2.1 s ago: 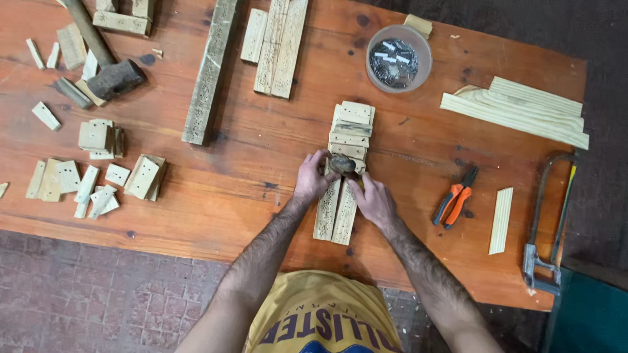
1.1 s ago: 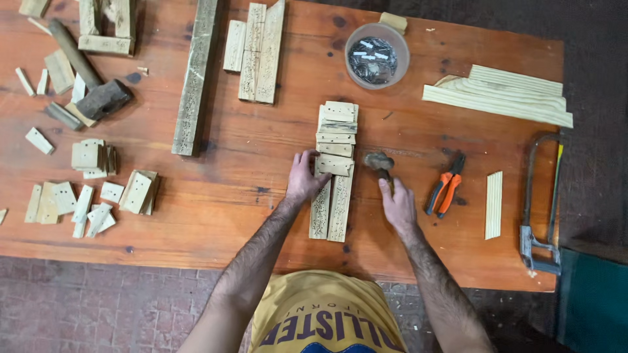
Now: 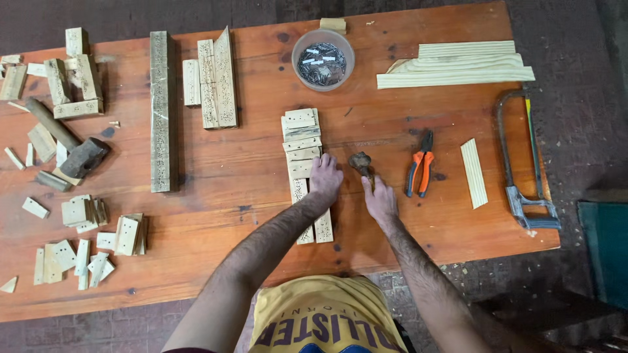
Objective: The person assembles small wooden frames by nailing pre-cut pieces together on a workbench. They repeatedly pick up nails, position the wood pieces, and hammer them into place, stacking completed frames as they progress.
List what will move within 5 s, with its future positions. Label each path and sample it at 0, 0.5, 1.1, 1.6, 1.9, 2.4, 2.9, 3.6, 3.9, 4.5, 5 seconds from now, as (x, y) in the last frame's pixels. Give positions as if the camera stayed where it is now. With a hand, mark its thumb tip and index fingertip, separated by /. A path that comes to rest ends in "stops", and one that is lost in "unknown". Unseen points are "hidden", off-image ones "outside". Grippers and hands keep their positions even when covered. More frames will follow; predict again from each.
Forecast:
hammer with yellow handle: (369, 178) (369, 177) (369, 176) (369, 175) (368, 176) (369, 175) (369, 175) (369, 176) (370, 176) (370, 176) (352, 175)
left hand: (335, 178)/(334, 177) (332, 190)/(334, 184) (313, 188)/(312, 181) (314, 178)/(313, 172) (316, 167)/(317, 161) (319, 169)/(319, 166) (317, 168)/(317, 165) (318, 177)/(315, 164) (318, 176)/(314, 171) (318, 176)/(320, 171) (318, 176)/(320, 170)
right hand: (365, 178)/(372, 179) (363, 177)/(371, 179) (364, 177)/(373, 177) (364, 177)/(374, 176) (364, 177)/(373, 176) (364, 176)/(372, 180) (363, 177)/(372, 180) (363, 177)/(374, 178) (363, 177)/(373, 178) (363, 177)/(373, 177) (348, 176)/(354, 175)

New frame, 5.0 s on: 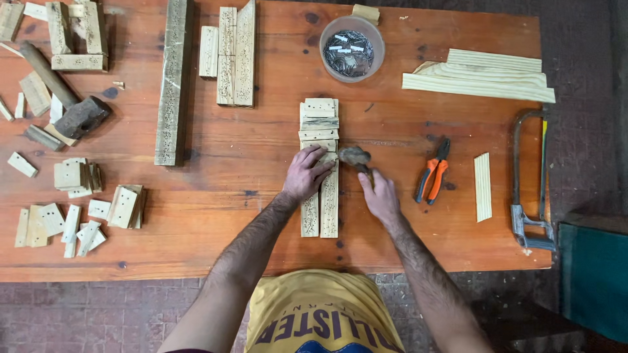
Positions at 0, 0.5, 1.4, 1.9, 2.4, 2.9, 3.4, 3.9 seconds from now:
hammer with yellow handle: (365, 174) (360, 171) (363, 174) (353, 178) (350, 177) (354, 174) (359, 173) (351, 173)
left hand: (331, 170)/(334, 165) (331, 170)/(334, 163) (332, 170)/(324, 168) (330, 173)/(321, 150) (331, 174)/(322, 152) (330, 172)/(322, 150) (329, 172)/(322, 151) (328, 172)/(323, 155)
right hand: (362, 175)/(367, 174) (356, 171)/(364, 172) (357, 177)/(367, 172) (349, 183)/(359, 176) (346, 185)/(360, 179) (346, 180)/(359, 174) (352, 176)/(359, 171) (347, 178)/(360, 172)

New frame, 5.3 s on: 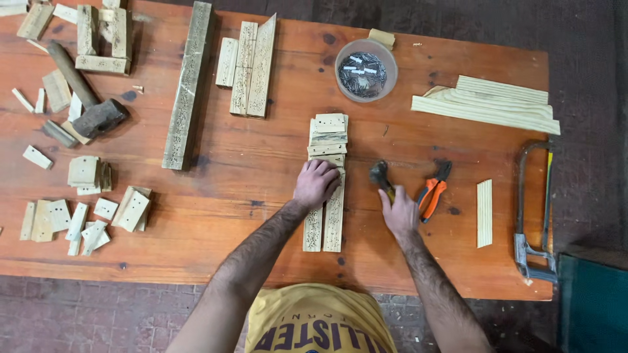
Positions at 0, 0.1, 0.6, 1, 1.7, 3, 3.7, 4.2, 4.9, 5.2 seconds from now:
left hand: (342, 183)/(340, 176) (341, 178)/(338, 176) (339, 177)/(336, 179) (339, 176)/(336, 178) (331, 172)/(326, 160) (316, 161)/(315, 160) (318, 160)/(316, 160) (317, 161)/(315, 158) (315, 161)/(314, 160) (308, 164)/(309, 161)
right hand: (381, 192)/(394, 191) (379, 189)/(392, 187) (374, 191)/(388, 182) (374, 190)/(386, 181) (351, 170)/(350, 158) (334, 160)/(333, 159) (334, 162)/(337, 162) (334, 160)/(335, 159) (333, 162)/(335, 160) (337, 166)/(336, 162)

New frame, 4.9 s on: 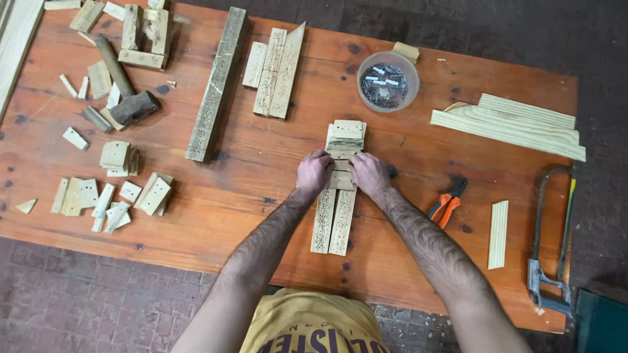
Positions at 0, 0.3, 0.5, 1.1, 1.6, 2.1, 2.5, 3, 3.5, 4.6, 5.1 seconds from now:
wide tan wooden slat: (73, 197) (73, 197) (73, 197) (73, 197) (73, 197) (73, 197) (74, 198) (31, 196) (101, 156) (336, 197) (336, 197)
left hand: (332, 165)/(332, 164) (325, 168)/(326, 164) (316, 174)/(315, 170) (230, 191)/(230, 187) (133, 215)/(131, 211) (81, 230)/(78, 226) (86, 220)/(77, 217) (38, 219)/(13, 213) (96, 176)/(61, 160) (322, 204)/(319, 183) (322, 205)/(319, 185)
right hand: (350, 167)/(352, 166) (354, 172)/(353, 167) (352, 173)/(351, 169) (240, 195)/(238, 191) (142, 214)/(139, 212) (92, 207)/(84, 201) (77, 199)/(66, 179) (49, 198)/(33, 175) (126, 163)/(111, 132) (346, 212)/(357, 190) (345, 212)/(355, 188)

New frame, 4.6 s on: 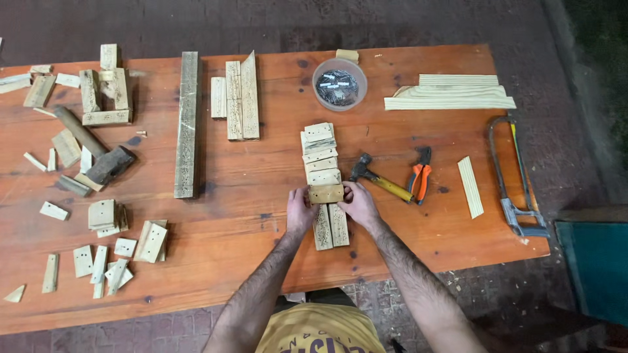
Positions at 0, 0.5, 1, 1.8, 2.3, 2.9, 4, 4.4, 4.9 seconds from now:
small metal nail: hidden hidden hidden hidden hidden hidden hidden (351, 88) (340, 136)
small metal nail: hidden hidden hidden hidden hidden hidden hidden (345, 88) (331, 139)
left hand: (315, 204)/(307, 186) (315, 206)/(307, 188) (316, 204)/(305, 182) (328, 129)/(329, 123) (336, 100)/(337, 101) (338, 103)/(335, 102) (337, 102)/(334, 100) (345, 90)/(343, 88) (332, 140)/(330, 134)
right hand: (339, 204)/(343, 182) (338, 204)/(341, 181) (339, 204)/(341, 178) (356, 127)/(356, 119) (347, 96)/(346, 93) (345, 98)/(343, 98) (355, 93)/(353, 84) (355, 94)/(352, 86) (343, 135)/(343, 129)

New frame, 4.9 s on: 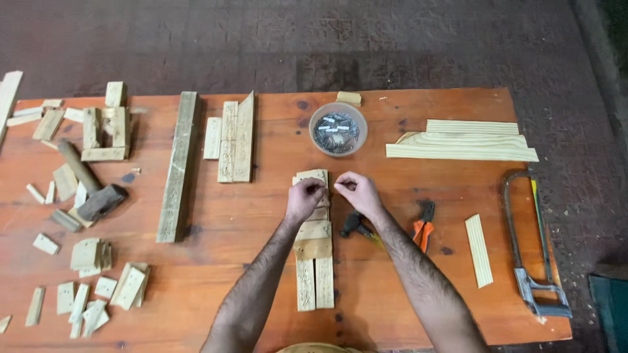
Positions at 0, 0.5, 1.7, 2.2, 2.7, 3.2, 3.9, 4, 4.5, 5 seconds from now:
hammer with yellow handle: (367, 232) (367, 232) (367, 232) (367, 232) (367, 232) (372, 232) (336, 257) (334, 260) (324, 262) (325, 262)
small metal nail: (333, 187) (315, 231) (325, 247) (324, 247) hidden hidden hidden hidden hidden hidden
small metal nail: (325, 188) (309, 227) (301, 247) (303, 249) (304, 247) (306, 247) hidden hidden hidden hidden
left hand: (326, 189)/(324, 182) (308, 231)/(310, 224) (299, 250)/(298, 245) (301, 250)/(300, 247) (304, 249)/(303, 246) (305, 250)/(305, 246) (304, 258)/(298, 241) stops
right hand: (337, 187)/(336, 181) (319, 234)/(319, 228) (328, 247)/(324, 244) (326, 248)/(325, 247) (336, 247)/(335, 240) (367, 238)/(372, 226) (325, 265)/(336, 249) (321, 267)/(333, 250) (315, 265)/(323, 255) (313, 263)/(322, 253)

